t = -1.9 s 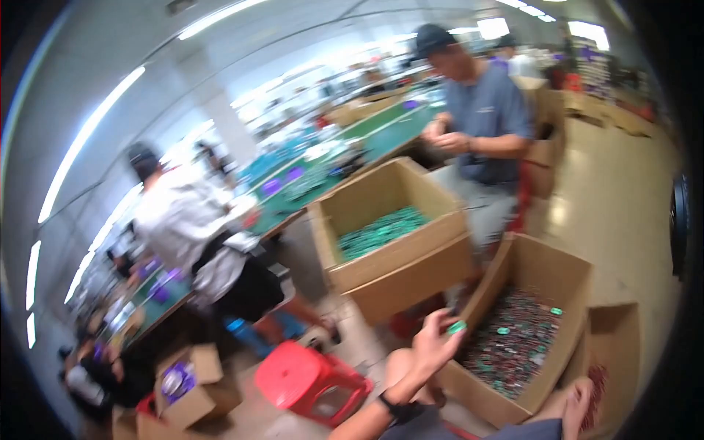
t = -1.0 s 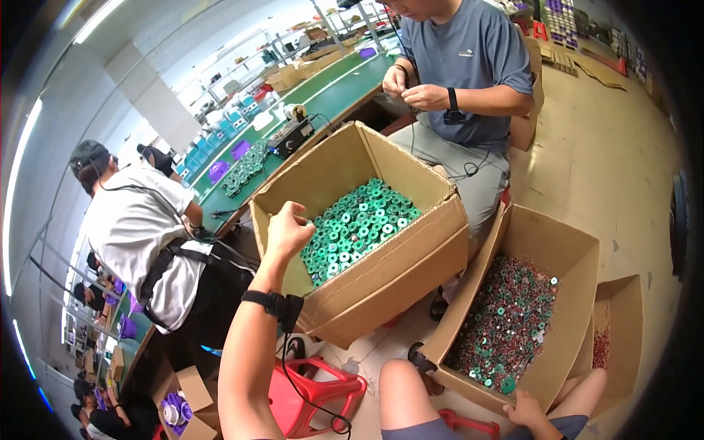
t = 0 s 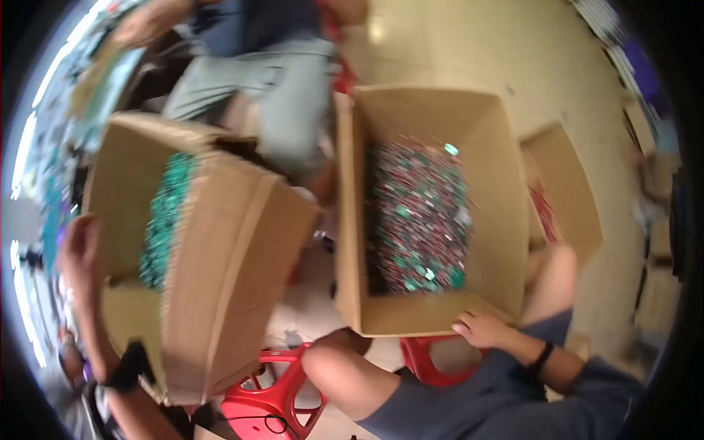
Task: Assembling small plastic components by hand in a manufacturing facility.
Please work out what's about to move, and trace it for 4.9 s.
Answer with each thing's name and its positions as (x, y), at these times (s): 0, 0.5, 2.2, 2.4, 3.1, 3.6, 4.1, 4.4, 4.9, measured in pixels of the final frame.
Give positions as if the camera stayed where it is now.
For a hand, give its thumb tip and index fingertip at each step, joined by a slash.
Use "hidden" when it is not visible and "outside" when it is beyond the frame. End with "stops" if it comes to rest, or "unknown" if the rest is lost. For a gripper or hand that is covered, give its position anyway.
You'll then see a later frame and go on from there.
cardboard box of wired circuit boards: (431, 211) (442, 196) (449, 194) (455, 187) (435, 194) (439, 188) (473, 194) (465, 205) (465, 205)
small green round circuit board: hidden hidden hidden hidden hidden (452, 285) (475, 299) (492, 309) (524, 329)
left hand: (94, 236)/(97, 231) (427, 300)/(422, 293) (455, 285)/(439, 288) (448, 278)/(433, 274) (440, 279)/(431, 283) (452, 315)/(451, 310) (483, 315)/(483, 303) (526, 342)/(521, 336) (519, 347)/(513, 334)
right hand: (455, 330)/(455, 319) (488, 324)/(481, 307) (568, 332)/(572, 326) (529, 370)/(535, 361) (504, 368)/(497, 365) (537, 361)/(529, 356) (587, 276)/(584, 275) (532, 320)/(519, 335) (528, 330)/(526, 327)

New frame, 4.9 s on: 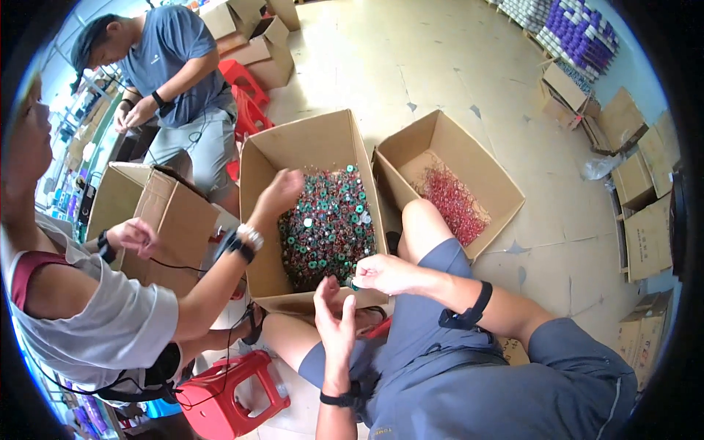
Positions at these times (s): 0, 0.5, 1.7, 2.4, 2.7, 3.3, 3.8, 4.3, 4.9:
small green round circuit board: (354, 284) (361, 292) (356, 290) (338, 291) (343, 282) (340, 285) (324, 303) (272, 309) hidden
left hand: (349, 299)/(333, 284) (359, 294)/(355, 282) (361, 294)/(350, 283) (344, 287)/(337, 278) (346, 287)/(337, 278) (343, 290)/(334, 280) (333, 303)/(321, 296) (284, 306)/(266, 302) (95, 257)/(91, 255)
right hand: (356, 283)/(362, 285) (360, 279)/(364, 277) (359, 282)/(365, 281) (342, 277)/(349, 272) (343, 271)/(351, 268) (342, 271)/(347, 268) (381, 202)/(385, 204) (407, 218)/(410, 208) (352, 310)/(359, 299)

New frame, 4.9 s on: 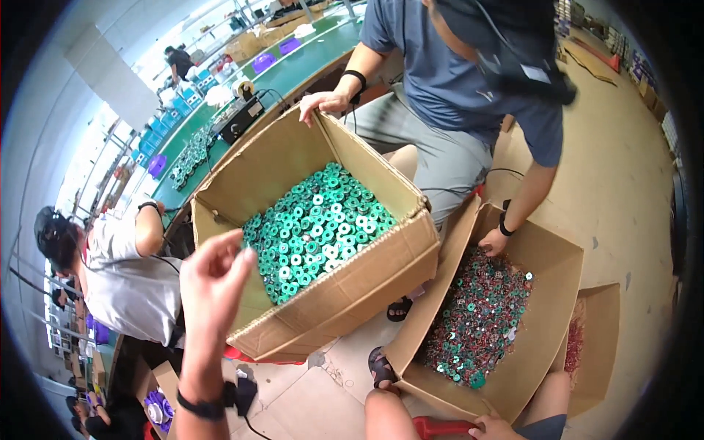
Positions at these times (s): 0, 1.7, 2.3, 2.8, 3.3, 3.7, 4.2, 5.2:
red plastic stool: (445, 429) outside outside (424, 434) stops
left hand: (252, 258)/(243, 241) (277, 241)/(281, 243) (288, 278)/(289, 276) (292, 251)/(285, 242) (280, 344)/(279, 324) (308, 344)/(309, 332) (247, 381)/(248, 374) (321, 416)/(330, 421)
right hand: (470, 431)/(477, 421) outside outside (421, 419)/(420, 420) outside outside outside outside

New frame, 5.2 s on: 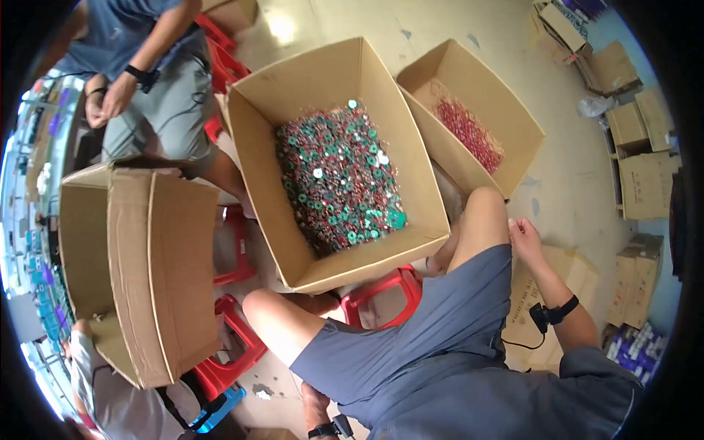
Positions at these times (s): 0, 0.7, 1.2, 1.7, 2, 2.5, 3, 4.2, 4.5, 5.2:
left hand: (307, 370)/(320, 366) (244, 418)/(262, 418) (297, 413)/(280, 398) (303, 433)/(290, 416) (310, 417)/(305, 404) (303, 422)/(297, 415) (315, 422)/(304, 408) (315, 303)/(306, 297) (310, 271)/(299, 263) (288, 253)/(286, 253)
right hand: (510, 221)/(511, 227) (523, 298)/(526, 311) (520, 310)/(523, 311) (517, 297)/(519, 292) (427, 295)/(431, 282) (309, 401)/(304, 390) (411, 370)/(387, 337) (482, 326)/(478, 319) (464, 317)/(463, 305) (437, 209)/(445, 203)

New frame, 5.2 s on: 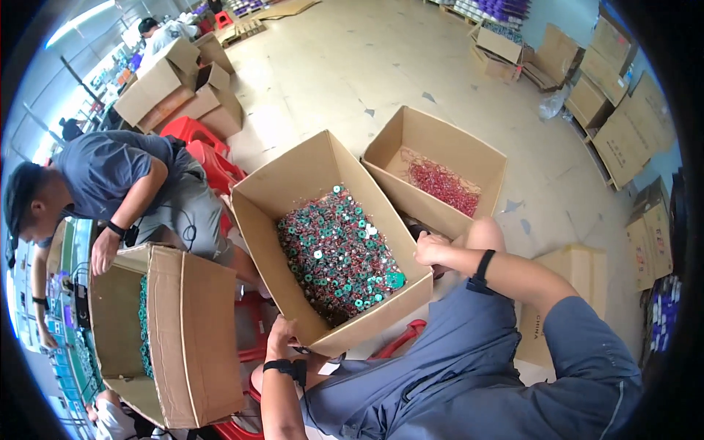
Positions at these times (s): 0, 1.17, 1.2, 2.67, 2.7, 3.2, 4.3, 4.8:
small green round circuit board: hidden hidden hidden (359, 311) (362, 316) (385, 345) (381, 347) (381, 336)
left hand: (300, 322)/(299, 323) (310, 305)/(303, 313) (304, 303)/(295, 309) (366, 317)/(355, 297) (371, 325)/(359, 304) (391, 353)/(382, 337) (381, 358)/(372, 338) (387, 341)/(376, 326)
right hand: (419, 255)/(426, 248) (412, 208)/(412, 197) (404, 208)/(404, 195) (375, 318)/(375, 318) (379, 321)/(380, 322) (392, 338)/(397, 333) (392, 345)/(400, 340) (390, 325)/(399, 322)

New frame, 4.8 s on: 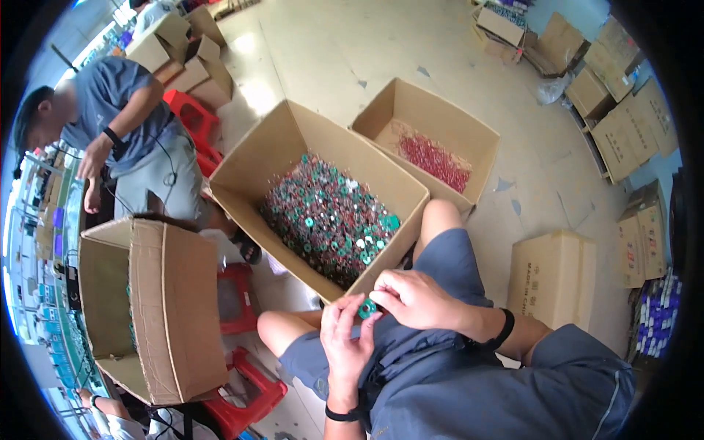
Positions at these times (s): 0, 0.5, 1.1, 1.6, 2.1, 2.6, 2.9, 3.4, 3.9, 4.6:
small green round circuit board: (366, 309) (364, 297) (344, 285) (342, 292) (338, 285) (332, 290) (334, 290) (339, 285) (289, 297) hidden
left hand: (372, 315)/(361, 298) (369, 303)/(357, 288) (352, 289)/(340, 276) (351, 295)/(338, 282) (346, 291)/(334, 276) (341, 288)/(326, 275) (345, 291)/(332, 276) (340, 290)/(328, 277) (301, 297)/(281, 289) (117, 326)/(115, 322)
right hand: (375, 297)/(385, 295) (364, 289)/(376, 284) (346, 271)/(362, 268) (347, 281)/(356, 280) (341, 272)/(349, 271) (334, 272)/(345, 270) (335, 278)/(347, 277) (341, 284)/(348, 280) (434, 135)/(445, 130) (407, 253)/(409, 247)

